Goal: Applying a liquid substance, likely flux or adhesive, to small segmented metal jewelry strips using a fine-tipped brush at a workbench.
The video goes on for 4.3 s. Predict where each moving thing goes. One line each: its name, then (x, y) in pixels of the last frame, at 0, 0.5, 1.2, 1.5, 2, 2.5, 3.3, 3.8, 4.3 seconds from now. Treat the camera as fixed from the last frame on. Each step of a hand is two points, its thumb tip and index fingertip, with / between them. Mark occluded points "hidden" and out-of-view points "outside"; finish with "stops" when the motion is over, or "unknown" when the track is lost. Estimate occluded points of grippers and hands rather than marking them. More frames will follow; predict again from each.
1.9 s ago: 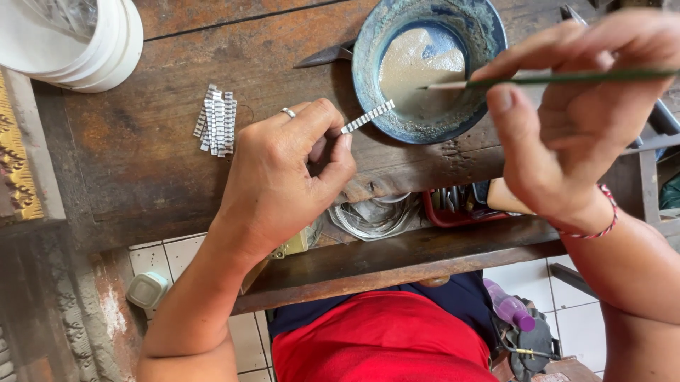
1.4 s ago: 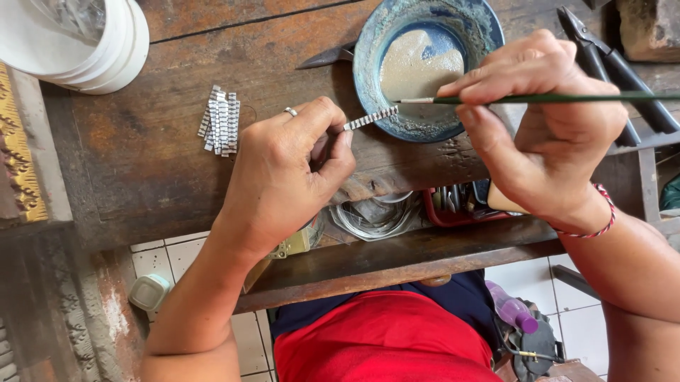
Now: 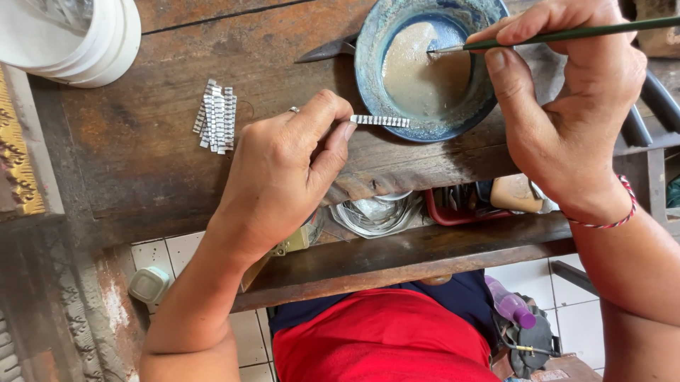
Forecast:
green fine-tipped paintbrush: (563, 35) (547, 82) (542, 98) (540, 99) (539, 101) (538, 101) (545, 147) stops
left hand: (344, 126)/(344, 128) (342, 127)/(342, 132) (342, 127)/(342, 131) (343, 127)/(341, 131) (342, 126)/(342, 130) (342, 126)/(342, 130) (349, 138)/(342, 148) stops
right hand: (500, 38)/(518, 34) (480, 100)/(532, 83) (460, 107)/(495, 99) (459, 107)/(494, 99) (459, 112)/(490, 104) (462, 111)/(491, 104) (460, 116)/(475, 130) (457, 115)/(466, 132) (453, 114)/(459, 131)

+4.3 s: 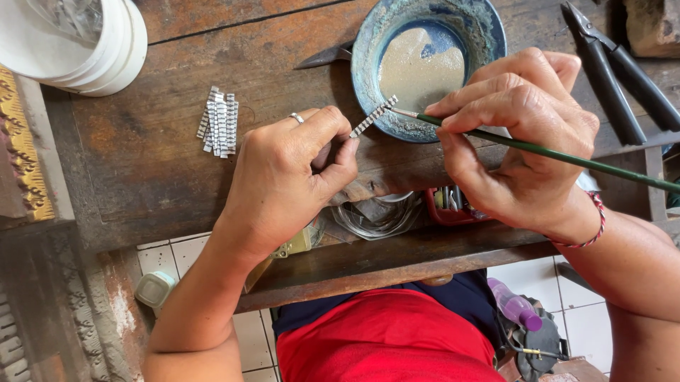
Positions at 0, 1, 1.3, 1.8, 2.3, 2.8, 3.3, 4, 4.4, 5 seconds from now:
green fine-tipped paintbrush: (532, 147) (534, 146) (535, 147) (531, 150) (529, 148) (530, 148) (579, 66) (576, 71) (581, 60) (568, 66)
right hand: (447, 115)/(452, 131) (453, 114)/(463, 131) (453, 114)/(460, 131) (445, 116)/(453, 130) (446, 116)/(451, 127) (447, 115)/(454, 128) (526, 69)/(612, 17) (497, 64)/(510, 73) (504, 59)/(515, 57) (493, 65)/(504, 67)

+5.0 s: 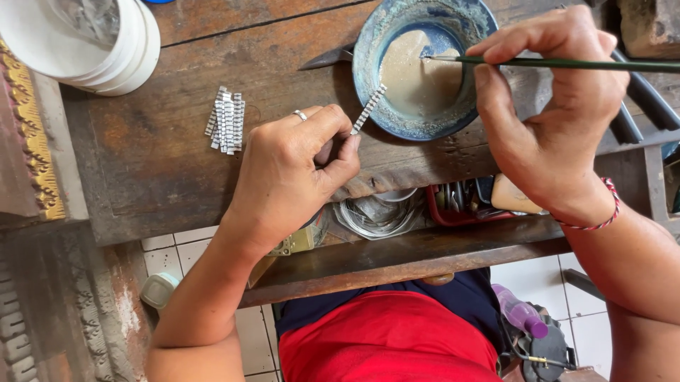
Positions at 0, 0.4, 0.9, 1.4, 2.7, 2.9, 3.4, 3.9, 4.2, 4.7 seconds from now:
green fine-tipped paintbrush: (559, 63) (530, 124) stops
right hand: (487, 63)/(498, 65) (456, 105)/(466, 118) (444, 106)/(452, 115) (446, 107)/(457, 116) (445, 102)/(456, 114) stops

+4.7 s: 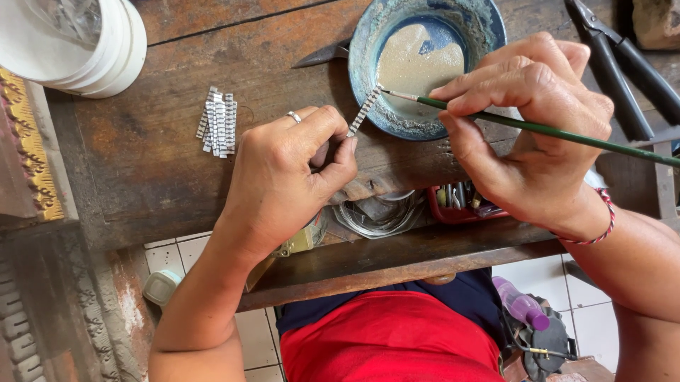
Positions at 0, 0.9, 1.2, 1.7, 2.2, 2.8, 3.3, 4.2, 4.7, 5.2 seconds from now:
green fine-tipped paintbrush: (531, 126) (537, 125) (562, 88) (563, 48) (537, 102) (530, 112) (531, 113) (541, 105) (527, 118) (512, 143)
left hand: (343, 141)/(334, 153) (341, 140)/(334, 154) (339, 137)/(334, 147) (323, 127)/(320, 144) (322, 130)/(319, 142) (323, 129)/(319, 141) (324, 129)/(321, 142) (330, 134)/(323, 145) stops
right hand: (446, 101)/(459, 114) (452, 97)/(462, 114) (490, 77)/(523, 64) (492, 52)/(501, 52) (472, 95)/(482, 100) (453, 101)/(465, 113) (453, 102)/(466, 113) (469, 93)/(481, 105) (453, 98)/(467, 112) (438, 113)/(441, 130)

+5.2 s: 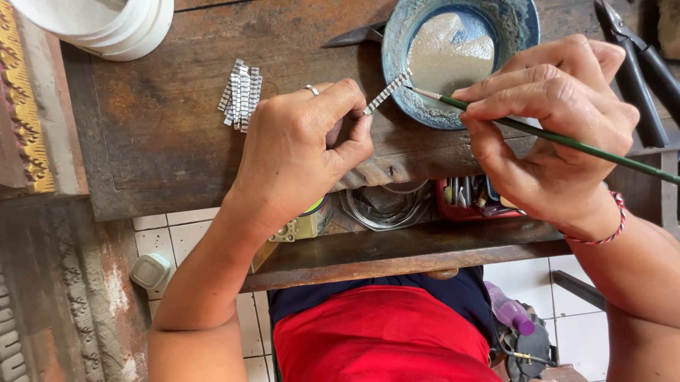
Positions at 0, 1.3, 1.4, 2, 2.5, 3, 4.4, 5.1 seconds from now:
green fine-tipped paintbrush: (545, 134) (602, 36) (597, 37) (596, 63) (552, 123) (549, 122) (550, 122) (551, 142)
right hand: (472, 100)/(474, 117) (536, 31)/(572, 23) (530, 35)/(560, 28) (529, 47)/(555, 53) (474, 102)/(486, 113) (474, 101)/(487, 111) (477, 99)/(489, 110) (463, 112)/(476, 125)

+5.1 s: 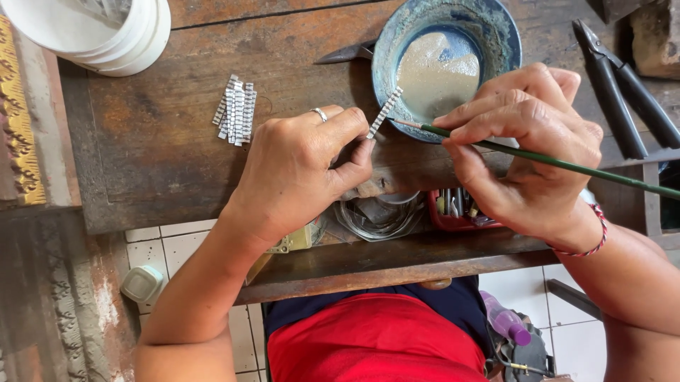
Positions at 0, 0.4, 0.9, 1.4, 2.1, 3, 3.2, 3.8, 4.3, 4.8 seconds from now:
green fine-tipped paintbrush: (533, 156) (532, 157) (534, 158) (531, 157) (531, 159) (556, 140) (587, 51) (576, 60) (538, 138) (533, 153)
right hand: (450, 127)/(463, 140) (448, 128)/(461, 141) (447, 128)/(456, 141) (444, 128)/(453, 141) (449, 129)/(460, 143) (471, 120)/(476, 132) (531, 48)/(579, 34) (507, 58)/(543, 48) (470, 125)/(483, 133) (449, 127)/(459, 143)

